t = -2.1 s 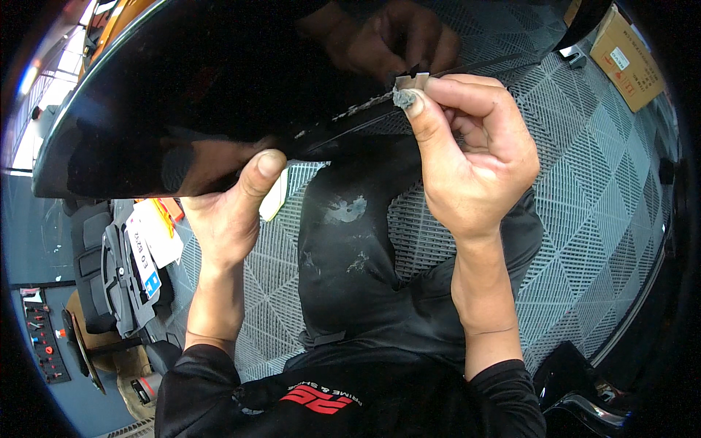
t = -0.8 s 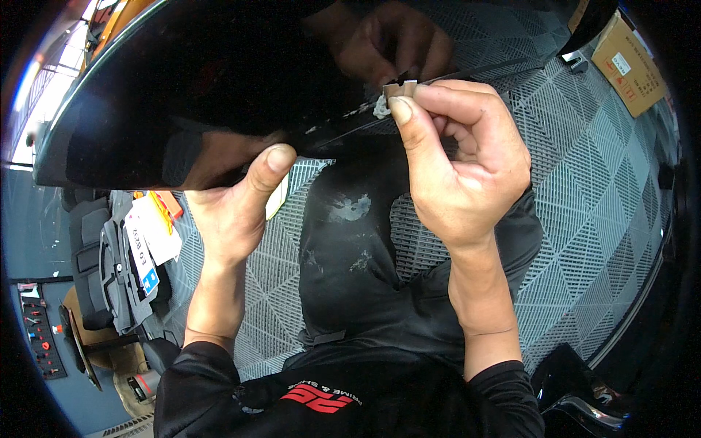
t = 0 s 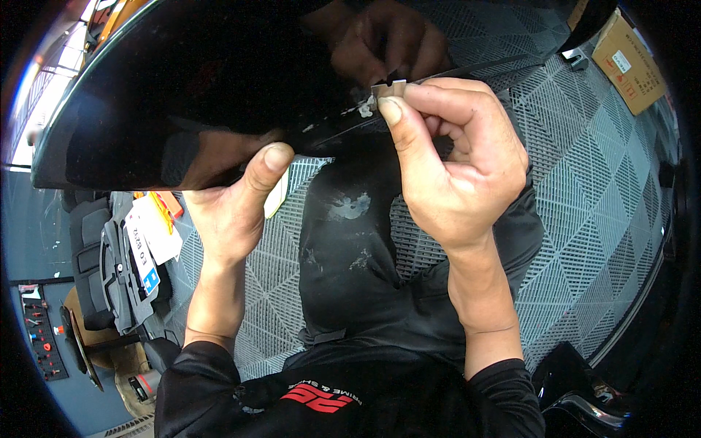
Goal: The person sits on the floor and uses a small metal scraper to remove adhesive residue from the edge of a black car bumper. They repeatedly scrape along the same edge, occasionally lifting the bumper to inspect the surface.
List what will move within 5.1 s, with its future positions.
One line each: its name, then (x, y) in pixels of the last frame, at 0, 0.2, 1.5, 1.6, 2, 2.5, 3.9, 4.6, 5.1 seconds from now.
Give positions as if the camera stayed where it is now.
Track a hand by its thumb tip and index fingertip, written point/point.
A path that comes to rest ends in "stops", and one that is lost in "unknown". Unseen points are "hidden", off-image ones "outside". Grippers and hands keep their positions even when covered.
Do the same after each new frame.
small metal razor blade scraper: (388, 91) (382, 93) (367, 100) (366, 99) (346, 109) (350, 134) (373, 276) (430, 266) (414, 256)
gray clump of adhesive residue: (367, 107) (361, 109) (346, 114) (344, 114) (324, 123) (323, 134) hidden (352, 292) (380, 274)
left hand: (285, 159)/(269, 147) (286, 158)/(269, 146) (289, 153)/(273, 144) (287, 154)/(271, 145) (293, 154)/(275, 139) (289, 159)/(266, 126) (360, 282)/(357, 273) (361, 298)/(359, 277) (395, 286)/(390, 263)
right hand: (391, 102)/(406, 93) (385, 105)/(401, 95) (375, 111)/(387, 106) (377, 112)/(384, 104) (354, 117)/(368, 110) (354, 143)/(369, 132) (372, 288)/(382, 270) (439, 276)/(438, 251) (419, 272)/(423, 249)

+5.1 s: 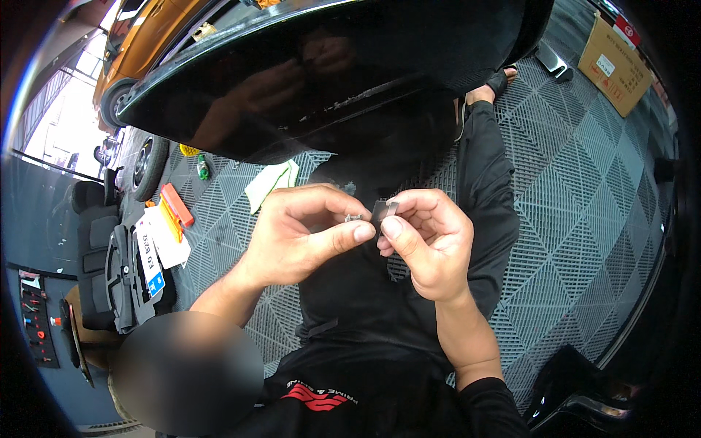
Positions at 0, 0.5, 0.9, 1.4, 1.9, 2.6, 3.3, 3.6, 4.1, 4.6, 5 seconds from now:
small metal razor blade scraper: (383, 212) (371, 210) (399, 97) (390, 86) (390, 83) (391, 80) (388, 79) (386, 79) (384, 79) (381, 79) (378, 81)
gray clump of adhesive residue: (353, 218) (344, 224) (293, 225) (257, 226) stops
left hand: (367, 233)/(364, 219) (359, 227)/(355, 215) (266, 193)/(268, 217) (278, 176)/(265, 154) (270, 171)/(244, 123) (265, 145)/(255, 130) (264, 146)/(256, 132) (264, 147)/(255, 131) (265, 144)/(257, 126) stops
right hand: (389, 226)/(390, 207) (376, 225)/(376, 208) (404, 105)/(407, 95) (395, 95)/(403, 84) (395, 87)/(403, 85) (393, 86)/(403, 82) (388, 88)/(398, 80) (387, 88)/(397, 82) (384, 88)/(394, 83) (380, 88)/(390, 83) (378, 90)/(387, 83)

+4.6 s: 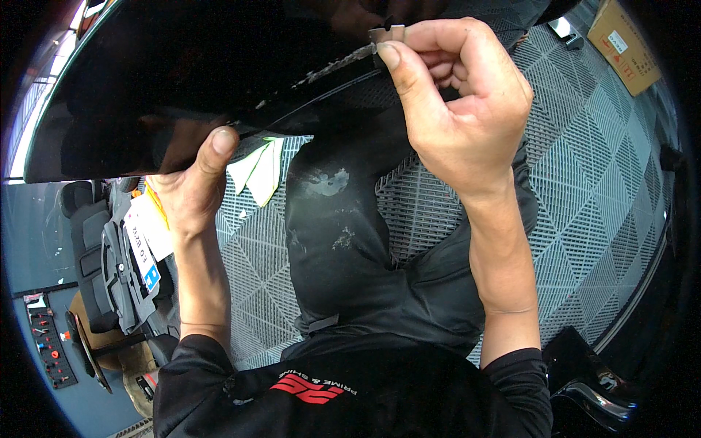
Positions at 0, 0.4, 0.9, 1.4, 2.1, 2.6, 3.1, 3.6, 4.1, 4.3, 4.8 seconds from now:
small metal razor blade scraper: (386, 36) (381, 39) (375, 41) (370, 44) (353, 51) (350, 52) (346, 53) (336, 59) (331, 60) (331, 59) (343, 123)
right hand: (384, 48)/(400, 42) (381, 52)/(395, 42) (375, 52)/(391, 45) (370, 57)/(387, 47) (355, 62)/(370, 54) (352, 63)/(367, 55) (347, 65)/(362, 57) (339, 66)/(352, 60) (337, 72)/(351, 60) (333, 70)/(346, 61) (352, 129)/(358, 119)

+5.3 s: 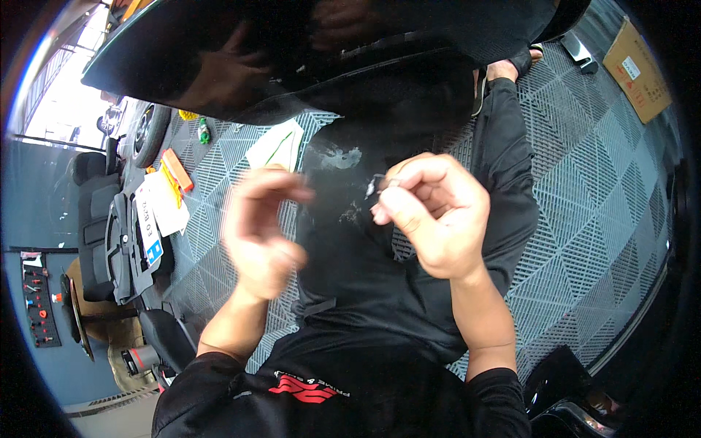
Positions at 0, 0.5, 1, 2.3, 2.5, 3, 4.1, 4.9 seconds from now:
small metal razor blade scraper: (379, 186) (400, 222) (386, 136) (330, 77) (329, 74) (326, 68) (318, 89) (325, 97)
left hand: (300, 256)/(284, 175) (393, 228)/(387, 220) (288, 191)/(281, 175) (277, 109)/(275, 98) (276, 108)/(277, 97) (277, 103)/(277, 95) (290, 100)/(277, 79) (259, 99)/(249, 82)
right hand: (386, 199)/(395, 187) (401, 236)/(410, 225) (390, 152)/(395, 128) (330, 85)/(343, 72) (332, 84)/(340, 70) (327, 77)/(338, 70) (321, 101)/(332, 85) (324, 110)/(334, 93)

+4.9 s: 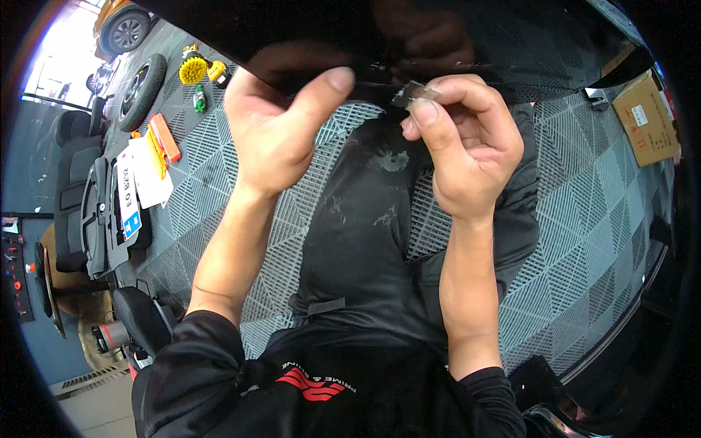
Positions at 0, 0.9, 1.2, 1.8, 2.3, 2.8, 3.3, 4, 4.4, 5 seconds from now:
small metal razor blade scraper: (414, 96) (404, 79) (400, 70) (400, 70) (398, 70) (396, 70) (396, 73) (395, 71) (392, 71) (399, 111)
left hand: (334, 76)/(322, 52) (240, 103)/(232, 69) (320, 90)/(319, 52) (332, 86)/(337, 71) (332, 84)/(339, 70) (333, 85)/(339, 69) (338, 86)/(341, 67) (336, 87)/(340, 73) (337, 88)/(341, 71) (331, 92)/(333, 66)
right hand: (409, 110)/(425, 96) (405, 93)/(418, 84) (401, 86)/(414, 75) (397, 79)/(415, 75) (399, 78)/(413, 75) (394, 78)/(410, 78) (394, 82)/(410, 81) (396, 83)/(410, 80) (392, 78)/(408, 76) (398, 120)/(414, 108)

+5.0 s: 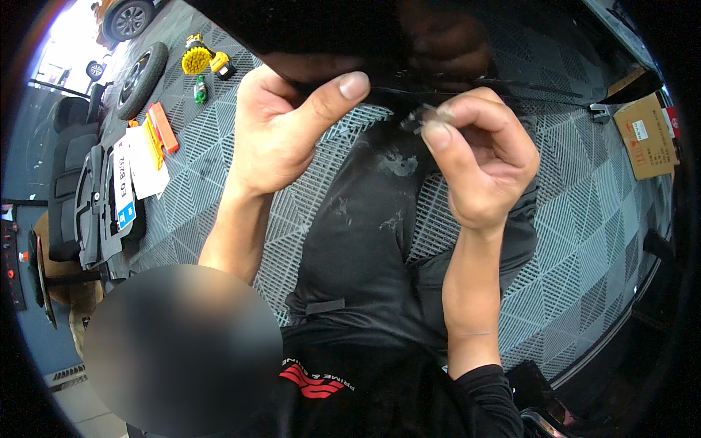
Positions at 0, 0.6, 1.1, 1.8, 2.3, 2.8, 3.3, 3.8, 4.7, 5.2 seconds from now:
small metal razor blade scraper: (421, 118) (414, 219) (534, 195) (571, 107) (571, 104) (567, 95) stops
left hand: (354, 93)/(356, 66) (409, 236)/(408, 207) (412, 196)/(396, 183) (406, 173)/(403, 146) (379, 176)/(375, 151) (239, 111)/(224, 80) (251, 96)/(261, 66) (242, 99)/(256, 69) (253, 94)/(266, 74) (242, 97)/(256, 69)
right hand: (419, 127)/(437, 117) (417, 235)/(429, 219) (540, 199)/(545, 191) (575, 115)/(575, 103) (572, 108)/(577, 104) (562, 104)/(571, 101) stops

